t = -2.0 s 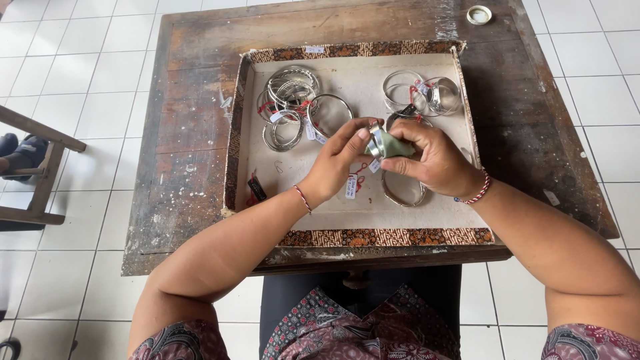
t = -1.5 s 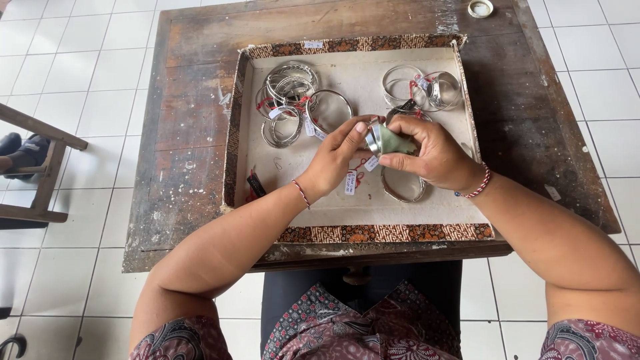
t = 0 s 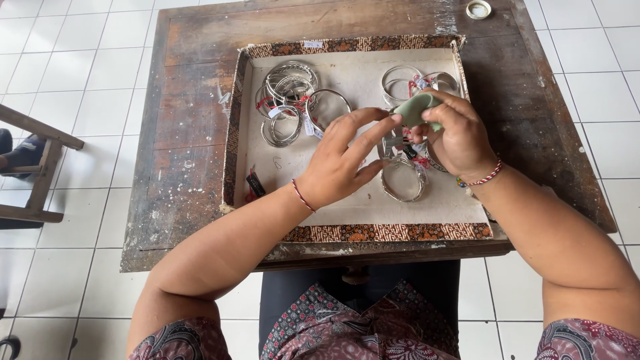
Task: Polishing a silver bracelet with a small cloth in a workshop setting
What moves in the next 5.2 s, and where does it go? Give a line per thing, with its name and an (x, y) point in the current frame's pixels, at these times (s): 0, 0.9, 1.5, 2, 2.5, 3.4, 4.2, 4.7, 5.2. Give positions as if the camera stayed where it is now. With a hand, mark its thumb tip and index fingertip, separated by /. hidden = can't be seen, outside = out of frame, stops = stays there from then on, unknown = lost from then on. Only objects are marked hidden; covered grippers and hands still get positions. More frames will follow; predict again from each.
wide silver cuff bracelet: (392, 142) (381, 138) (386, 124) (377, 125) (386, 117) (382, 118) (377, 117) (375, 119) (376, 110)
small green polishing cloth: (416, 109) (409, 130) (393, 129) (382, 128) (384, 129) (386, 136) (382, 133) (380, 137) (390, 128)
left hand: (383, 158)/(396, 118) (375, 151)/(391, 109) (381, 142)/(377, 98) (388, 150)/(379, 103) (388, 146)/(375, 101) (389, 148)/(379, 95) (383, 145)/(376, 91) (376, 142)/(381, 91) (374, 139)/(383, 93)
right hand: (425, 114)/(412, 107) (426, 130)/(389, 120) (401, 139)/(383, 130) (393, 130)/(395, 141) (388, 132)/(392, 140) (389, 141)/(399, 144) (386, 132)/(392, 140) (384, 142)/(386, 132) (392, 131)/(387, 125)

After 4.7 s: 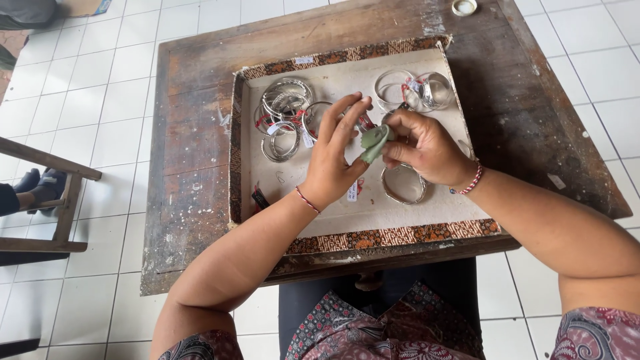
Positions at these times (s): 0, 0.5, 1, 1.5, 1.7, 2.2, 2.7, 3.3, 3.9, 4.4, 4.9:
wide silver cuff bracelet: (367, 126) (366, 118) (371, 112) (372, 122) (370, 122) (368, 121) (374, 127) (380, 118) (373, 117) (366, 116) (364, 124)
small green polishing cloth: (375, 143) (383, 134) (390, 122) (383, 131) (382, 133) (380, 128) (388, 132) (391, 130) (382, 129) stops
right hand: (379, 147)/(380, 137) (385, 136)/(380, 131) (393, 116)/(392, 130) (382, 135)/(388, 138) (385, 137)/(388, 139) (388, 129)/(386, 135) (388, 127)/(391, 134) (392, 115)/(392, 131) (381, 132)/(387, 137) (380, 136)/(383, 132) (381, 132)/(388, 138)

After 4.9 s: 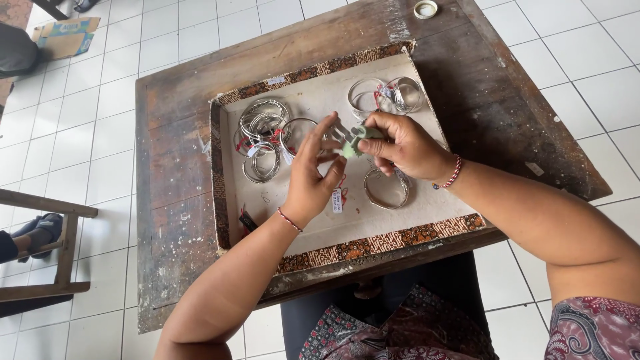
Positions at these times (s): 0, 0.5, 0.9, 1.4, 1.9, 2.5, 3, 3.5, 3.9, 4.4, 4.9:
wide silver cuff bracelet: (341, 137) (343, 143) (345, 143) (349, 151) (348, 148) (346, 154) (349, 149) (348, 156) (351, 148) stops
small green polishing cloth: (359, 141) (358, 151) (360, 153) (358, 153) (361, 154) (358, 155) (369, 119) (362, 148) (363, 153) stops
left hand: (342, 159)/(332, 116) (361, 166)/(340, 120) (362, 165)/(342, 119) (367, 171)/(354, 127) (361, 167)/(349, 120) (363, 171)/(349, 123) (363, 171)/(337, 119) (362, 169)/(352, 127) (356, 176)/(350, 127) (363, 174)/(352, 128) (363, 171)/(350, 127)
right hand: (359, 144)/(366, 149) (353, 160)/(359, 151) (353, 159)/(363, 156) (358, 154)/(367, 159) (356, 159)/(365, 160) (358, 159)/(364, 159) (380, 111)/(369, 122) (363, 147)/(364, 131) (363, 158)/(365, 148) (358, 159)/(368, 149) (362, 154)/(359, 155)

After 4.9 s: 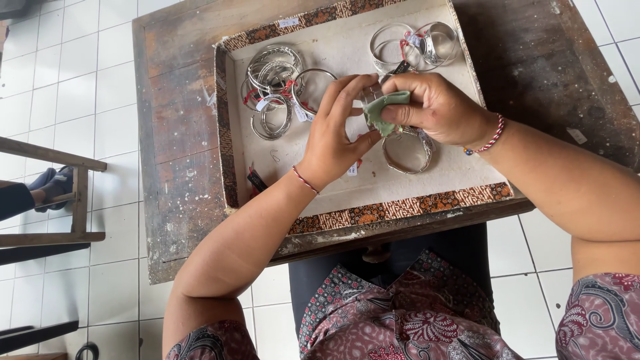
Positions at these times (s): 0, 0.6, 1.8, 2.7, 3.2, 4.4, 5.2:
wide silver cuff bracelet: (371, 102) (371, 130) (378, 135) (381, 124) (385, 125) (392, 124) (382, 120)
small green polishing cloth: (385, 112) (384, 111) (382, 115) (390, 110) (385, 111) (381, 133) (378, 119)
left hand: (383, 130)/(373, 75) (387, 146)/(382, 97) (386, 146)/(384, 107) (392, 146)/(379, 94) (398, 147)/(385, 92) (394, 143)/(394, 104) (388, 147)/(377, 94)
right hand: (383, 109)/(379, 111) (381, 111)/(395, 94) (380, 106)/(393, 103) (380, 101)/(399, 93) (382, 104)/(393, 94) (381, 112)/(390, 115) (375, 114)/(397, 106)

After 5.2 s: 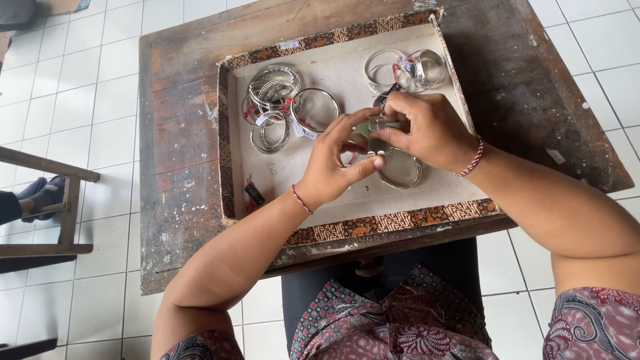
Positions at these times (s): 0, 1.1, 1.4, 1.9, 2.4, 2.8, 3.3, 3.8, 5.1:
small green polishing cloth: (374, 135) (372, 148) (375, 137) (381, 129) (378, 123) (376, 130) (375, 133) (379, 130) (373, 137)
left hand: (384, 161)/(374, 112) (393, 167)/(383, 114) (392, 165)/(379, 111) (389, 173)/(380, 114) (382, 153)/(367, 103) (372, 150)/(377, 129) (388, 163)/(377, 112) (383, 159)/(373, 112) (388, 159)/(374, 103)
right hand: (371, 131)/(392, 124) (367, 152)/(377, 155) (372, 127)/(393, 125) (378, 124)/(393, 122) (372, 130)/(392, 129) (372, 130)/(390, 125) (375, 128)/(388, 128) (373, 122)/(395, 120) (371, 124)/(384, 129)

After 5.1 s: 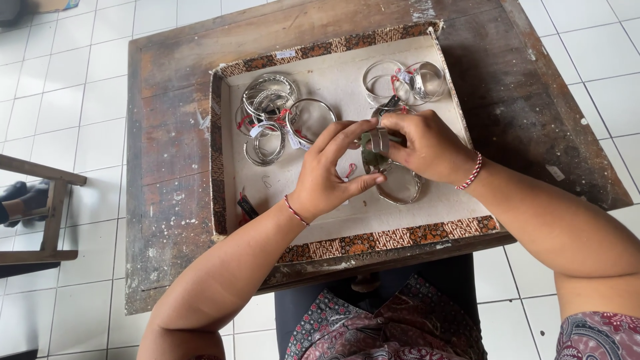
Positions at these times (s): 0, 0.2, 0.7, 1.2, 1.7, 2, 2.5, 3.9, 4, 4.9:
wide silver cuff bracelet: (377, 148) (375, 150) (380, 150) (366, 161) (383, 152) (378, 158) (376, 153) (374, 152) (374, 152) (359, 124)
small green polishing cloth: (372, 152) (379, 144) (371, 152) (379, 144) (369, 156) (381, 144) (379, 147) (376, 143) (371, 146) (385, 128)
left hand: (388, 177)/(374, 119) (384, 177)/(373, 122) (385, 175)/(378, 128) (371, 172)/(375, 137) (387, 178)/(380, 131) (386, 182)/(376, 130) (386, 181)/(373, 129) (386, 182)/(373, 126) (388, 178)/(375, 125) (367, 158)/(344, 107)
right hand: (369, 138)/(383, 143) (374, 132)/(394, 134) (368, 151)/(376, 148) (379, 143)/(397, 139) (369, 161)/(375, 162) (377, 139)/(396, 136) (374, 142)/(387, 139) (376, 136)/(396, 137) (377, 141)/(392, 141) (382, 134)/(383, 131)

